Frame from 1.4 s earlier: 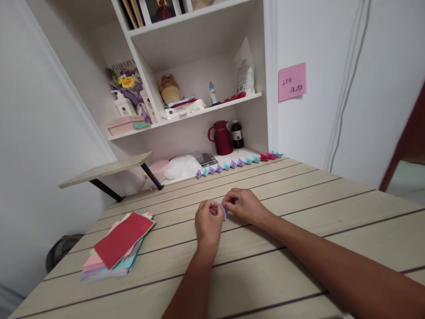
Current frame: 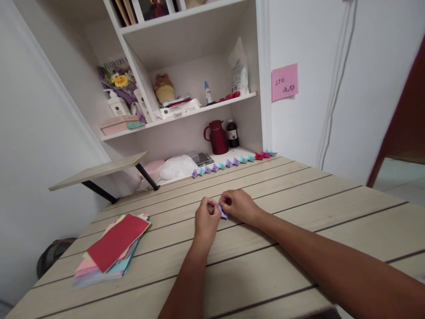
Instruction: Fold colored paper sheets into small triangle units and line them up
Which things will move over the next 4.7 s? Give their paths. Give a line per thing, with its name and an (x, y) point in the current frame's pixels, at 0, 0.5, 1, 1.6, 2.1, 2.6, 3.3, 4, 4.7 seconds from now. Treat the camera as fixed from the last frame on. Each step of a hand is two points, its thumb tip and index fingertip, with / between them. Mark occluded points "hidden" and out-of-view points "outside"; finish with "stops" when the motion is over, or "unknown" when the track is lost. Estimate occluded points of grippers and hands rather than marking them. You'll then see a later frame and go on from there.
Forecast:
purple folded paper boat: (222, 213) (221, 213) (221, 209) (220, 204) (220, 209) (226, 210) (225, 209) stops
left hand: (216, 209)/(217, 207) (213, 213)/(222, 213) (216, 209)/(213, 203) (214, 210)/(216, 203) (214, 208)/(216, 208) (219, 214)/(223, 213) (220, 212)/(225, 211) (218, 212)/(220, 216) (220, 215)/(221, 215)
right hand: (224, 205)/(222, 207) (224, 203)/(223, 206) (224, 202)/(224, 206) (225, 197)/(224, 199) (222, 202)/(222, 205) (224, 199)/(225, 203) (227, 210)/(220, 204) (228, 213)/(225, 210) (229, 207)/(223, 206)

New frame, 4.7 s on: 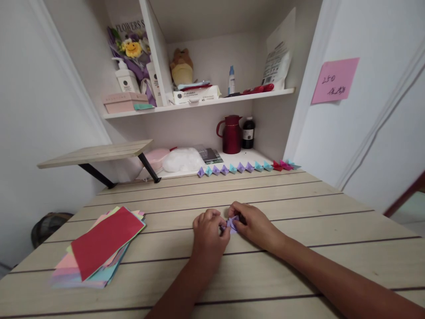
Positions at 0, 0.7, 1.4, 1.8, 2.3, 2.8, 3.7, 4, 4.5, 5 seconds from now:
purple folded paper boat: (230, 223) (231, 228) (232, 222) (230, 223) (231, 221) (231, 219) (231, 218) (227, 223) (229, 216) (227, 210)
left hand: (225, 229)/(227, 229) (229, 235)/(228, 228) (227, 232)/(230, 225) (228, 230)/(232, 225) (226, 223)/(229, 228) (221, 219)/(222, 223) (225, 221)/(219, 207) (232, 226)/(230, 224) (227, 217)/(223, 224) (226, 212)/(221, 220)
right hand: (239, 223)/(232, 220) (240, 223)/(232, 224) (239, 219)/(234, 221) (235, 220)/(232, 224) (235, 221)/(234, 225) (234, 222)/(235, 223) (236, 220)/(240, 213) (232, 224)/(232, 217) (234, 210)/(230, 200) (229, 216)/(228, 199)

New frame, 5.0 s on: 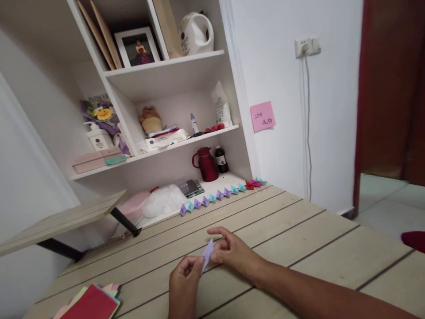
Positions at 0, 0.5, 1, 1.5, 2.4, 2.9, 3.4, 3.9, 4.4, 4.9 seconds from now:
purple folded paper boat: (208, 253) (210, 257) (204, 254) (208, 254) (211, 258) (214, 264) (207, 247) (204, 259) stops
left hand: (206, 257)/(205, 267) (208, 259)/(207, 269) (203, 256)/(203, 264) (205, 260)/(206, 266) (206, 263)/(209, 270) (207, 266)/(213, 271) (209, 260)/(202, 250) (212, 262)/(211, 265) (208, 259)/(211, 268) (198, 254)/(208, 268)
right hand: (210, 261)/(209, 239) (211, 246)/(214, 260) (217, 233)/(217, 250) (209, 268)/(211, 261) (210, 260)/(215, 265) (211, 267)/(213, 269) (213, 251)/(218, 254) (209, 262)/(214, 267) (210, 261)/(218, 266) (208, 264)/(218, 268)

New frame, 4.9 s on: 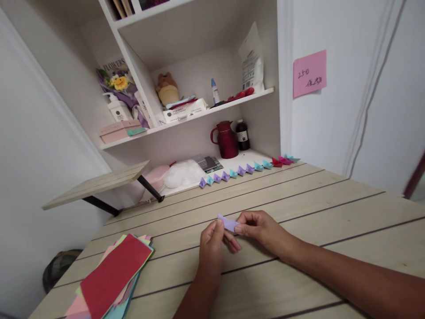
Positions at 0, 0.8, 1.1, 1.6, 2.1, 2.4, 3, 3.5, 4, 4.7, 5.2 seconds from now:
purple folded paper boat: (229, 224) (229, 223) (230, 225) (229, 228) (230, 229) (232, 225) (239, 225) (240, 228) (240, 227) (244, 230) (243, 231)
left hand: (223, 219)/(233, 232) (226, 221)/(227, 228) (226, 220)/(224, 225) (222, 218)/(225, 229) (223, 218)/(228, 229) (218, 220)/(227, 222) (233, 242)/(238, 230) (231, 240)/(237, 237) (229, 234)/(236, 238) (234, 234)/(240, 239) (234, 234)/(242, 239)
right hand: (234, 229)/(243, 234) (235, 228)/(240, 233) (236, 231)/(240, 234) (235, 231)/(240, 235) (235, 233)/(240, 237) (240, 227)/(239, 230) (248, 226)/(241, 222) (255, 223)/(248, 225) (253, 223)/(248, 227) (251, 230)/(243, 225) (251, 230)/(246, 230)

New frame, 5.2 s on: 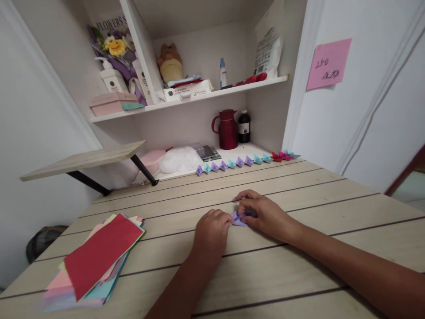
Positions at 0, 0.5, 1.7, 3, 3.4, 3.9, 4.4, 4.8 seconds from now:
purple folded paper boat: (238, 219) (239, 220) (241, 222) (241, 217) (241, 217) (241, 216) (242, 215) (212, 201)
left hand: (228, 221)/(235, 226) (229, 222)/(236, 227) (233, 223)/(238, 227) (227, 220)/(234, 223) (222, 216)/(227, 211) (230, 228)/(238, 225) (233, 224)/(239, 230) (213, 213)/(215, 217)
right hand: (245, 218)/(240, 218) (245, 218)/(241, 220) (243, 216)/(241, 222) (247, 198)/(243, 201) (250, 204)/(246, 199) (257, 219)/(246, 209) (254, 218)/(242, 211) (249, 214)/(236, 199)

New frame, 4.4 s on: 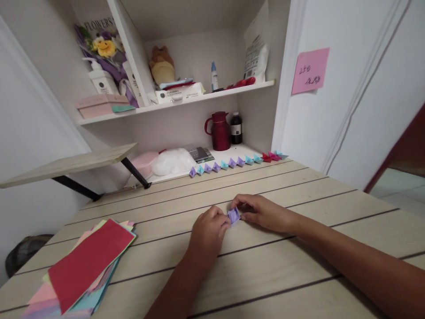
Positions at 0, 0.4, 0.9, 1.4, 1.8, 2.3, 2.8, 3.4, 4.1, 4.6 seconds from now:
purple folded paper boat: (233, 215) (205, 203) (182, 190) (182, 176) (182, 175) (186, 176) stops
left hand: (225, 225)/(231, 230) (205, 215)/(208, 218) (182, 198)/(185, 201) (180, 183)/(181, 185) (181, 181)/(181, 183) (184, 178)/(182, 177) (177, 183)/(179, 183) (178, 183)/(181, 183) (191, 219)/(191, 211) (132, 238)/(134, 221)
right hand: (245, 218)/(233, 212) (240, 215)/(228, 200) (231, 216)/(221, 215) (230, 216)/(221, 214) (231, 217)/(221, 214) (231, 217)/(222, 214) (230, 216)/(221, 213) (230, 215)/(222, 213) (227, 214)/(223, 212) (229, 223)/(222, 217)

